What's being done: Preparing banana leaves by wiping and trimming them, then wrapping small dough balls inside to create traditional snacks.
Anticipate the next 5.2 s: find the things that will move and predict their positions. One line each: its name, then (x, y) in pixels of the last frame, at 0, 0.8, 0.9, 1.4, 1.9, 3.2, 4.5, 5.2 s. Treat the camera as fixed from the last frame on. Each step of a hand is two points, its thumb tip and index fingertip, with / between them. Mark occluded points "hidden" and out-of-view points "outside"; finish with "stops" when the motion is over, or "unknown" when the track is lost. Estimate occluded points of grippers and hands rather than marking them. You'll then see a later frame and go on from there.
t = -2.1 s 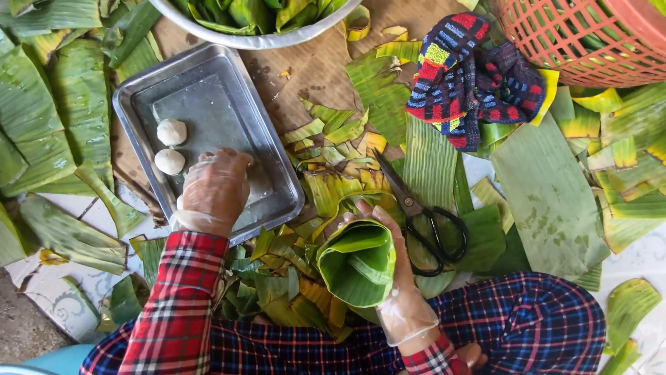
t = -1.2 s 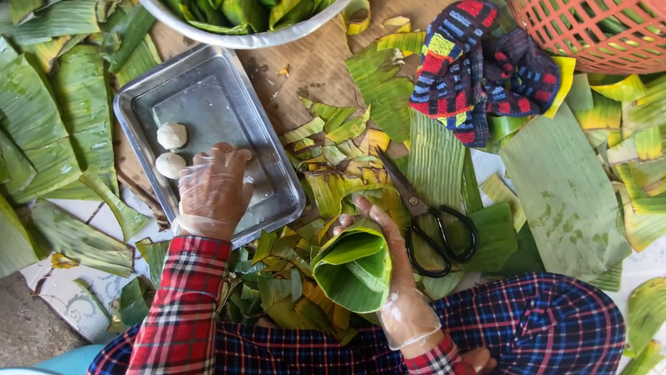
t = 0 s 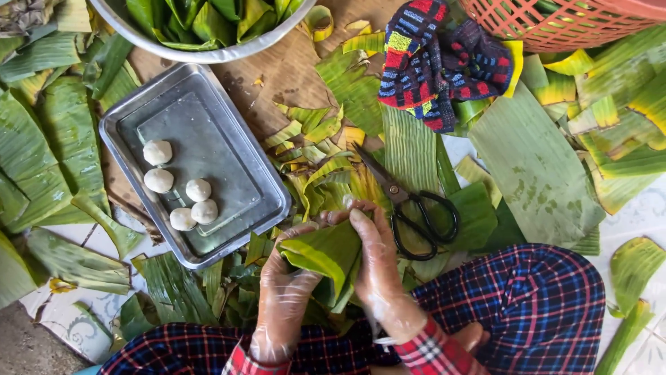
banana leaf cone wrapper: (325, 256) (340, 309) (342, 309) (334, 315) (341, 308) (373, 249) (378, 254) (348, 259)
left hand: (332, 261)/(320, 230) (303, 271)/(327, 260) (318, 270)/(323, 250) (347, 283)/(349, 263) (333, 289)/(350, 257) (363, 271)/(355, 265) (363, 272)/(336, 216) (343, 259)/(343, 240)
right hand: (353, 216)/(351, 207) (353, 292)/(339, 259) (350, 288)/(342, 261) (352, 299)/(332, 252) (336, 305)/(328, 271) (373, 267)/(358, 234) (368, 271)/(371, 237) (365, 283)/(365, 265)

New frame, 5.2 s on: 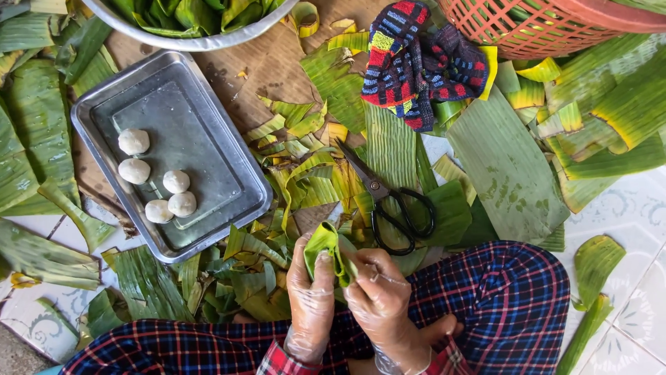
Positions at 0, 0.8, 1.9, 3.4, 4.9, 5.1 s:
banana leaf cone wrapper: (329, 253) (323, 258) (353, 284) (358, 273) (374, 253) (388, 241)
left hand: (324, 254)/(325, 235) (328, 252)/(329, 246) (333, 285)/(345, 222) (349, 265)/(364, 238) (367, 283)/(363, 305) (359, 275)/(374, 295)
right hand: (345, 276)/(345, 259) (340, 274)/(343, 272) (352, 294)/(341, 264) (358, 269)/(350, 254) (379, 248)/(378, 226) (400, 241)/(400, 216)

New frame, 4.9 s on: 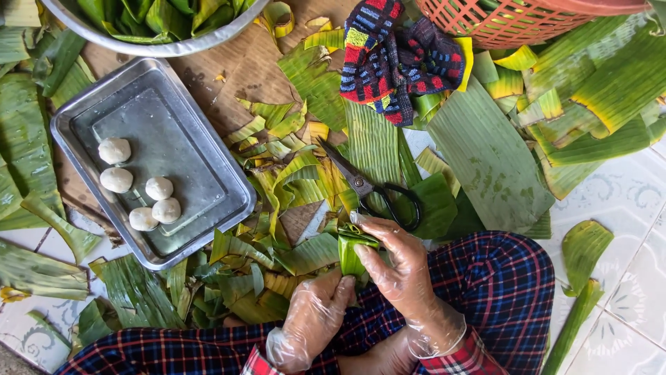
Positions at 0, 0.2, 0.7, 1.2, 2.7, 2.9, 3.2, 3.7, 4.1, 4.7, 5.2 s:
banana leaf cone wrapper: (356, 250) (369, 237) (333, 251) (332, 256) (258, 139) (228, 135) (321, 194) (375, 225) (357, 199) hidden hidden
round metal bowl of wrapped snacks: (154, 19) (154, 19) (154, 19) (154, 19) (154, 19) (154, 19) (154, 19) outside outside stops
left hand: (351, 280)/(349, 303) (340, 273)/(358, 292) (340, 267)/(313, 227) (348, 269)/(314, 225) unknown
right hand: (359, 245)/(358, 223) (381, 237)/(381, 212) (341, 279)/(345, 231) (338, 256)/(336, 232) (255, 123)/(253, 110) (225, 115)/(218, 103) (323, 174)/(313, 166) (392, 205)/(380, 193) (362, 178)/(351, 169) (143, 36)/(149, 40) (119, 53)/(117, 46)

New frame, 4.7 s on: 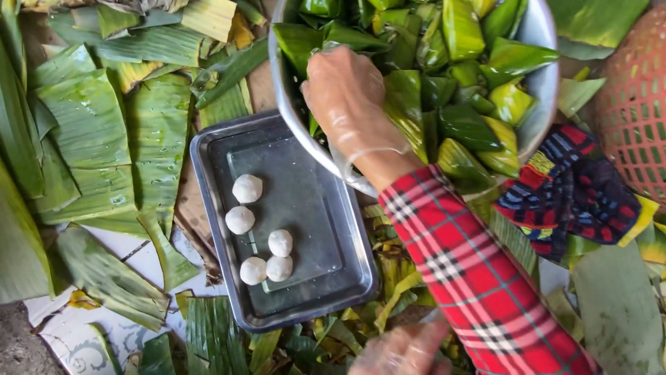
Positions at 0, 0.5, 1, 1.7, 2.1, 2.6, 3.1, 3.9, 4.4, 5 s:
ribbed banana leaf packet: (404, 106) (404, 106) (387, 106) (390, 100) (385, 235) (428, 289) (420, 319) (418, 339) (424, 138) (398, 110)
left hand: (441, 354)/(443, 313) (437, 343)/(438, 295) (418, 273)/(426, 245) (408, 274)/(413, 246) (356, 278)/(384, 231) (418, 322)/(414, 264) (422, 325)/(428, 291) (378, 306)/(403, 263) (343, 289)/(355, 238) (357, 291)/(351, 249)
right hand: (323, 87)/(326, 92) (302, 101)/(301, 93) (384, 142)/(417, 88) (396, 140)/(418, 55) (375, 294)/(419, 253) (451, 349)/(498, 317) (427, 368)/(428, 333) (417, 352)/(432, 335) (418, 134)/(412, 124) (395, 114)/(395, 121)

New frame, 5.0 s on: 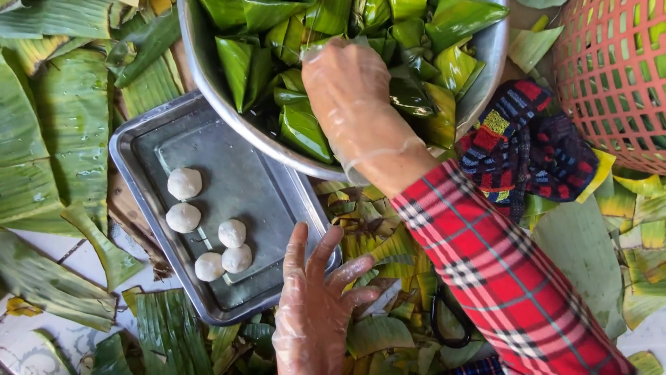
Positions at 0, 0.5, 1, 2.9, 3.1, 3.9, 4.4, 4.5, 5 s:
ribbed banana leaf packet: (336, 73) (321, 55) (332, 77) stops
pale green banana leaf strip: (581, 260) (581, 260) (581, 260) (581, 260) (581, 260) (421, 340) (388, 276) (378, 271) (371, 249)
left hand: (295, 270)/(301, 227) (306, 259)/(316, 222) (309, 252)/(320, 213) (335, 287)/(321, 260) unknown
right hand: (341, 79)/(341, 87) (338, 98)/(342, 101) (360, 115)/(335, 82) (530, 329)/(616, 302) (578, 294)/(633, 271) outside (639, 258)/outside (663, 257)/outside outside

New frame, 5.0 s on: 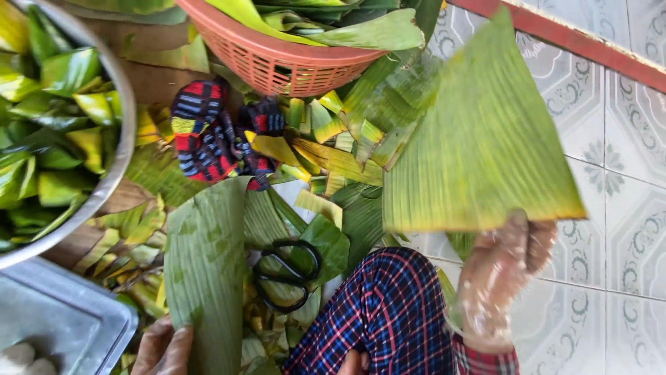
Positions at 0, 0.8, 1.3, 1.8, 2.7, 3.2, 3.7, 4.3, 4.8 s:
pale green banana leaf strip: (206, 273) (147, 231) hidden hidden hidden (123, 216) (126, 217) (136, 214) (147, 210)
wide yellow-edged banana leaf piece: (481, 146) (198, 310) (233, 288) (216, 271) (223, 274) (219, 276) (214, 278) (218, 276) (219, 275)
left hand: (187, 332)/(178, 321) (166, 335)/(160, 319) (184, 344)/(164, 328) (145, 333)/(127, 302) (156, 323)/(151, 319) (148, 326)/(148, 317) (154, 325)/(151, 313) (158, 325)/(151, 307) (160, 324)/(151, 305)
right hand: (512, 212)/(530, 201) (314, 288)/(311, 286) (352, 232)/(363, 199) (289, 262)/(284, 214) (292, 262)/(282, 216) (293, 253)/(282, 226) (290, 266)/(278, 239) stops

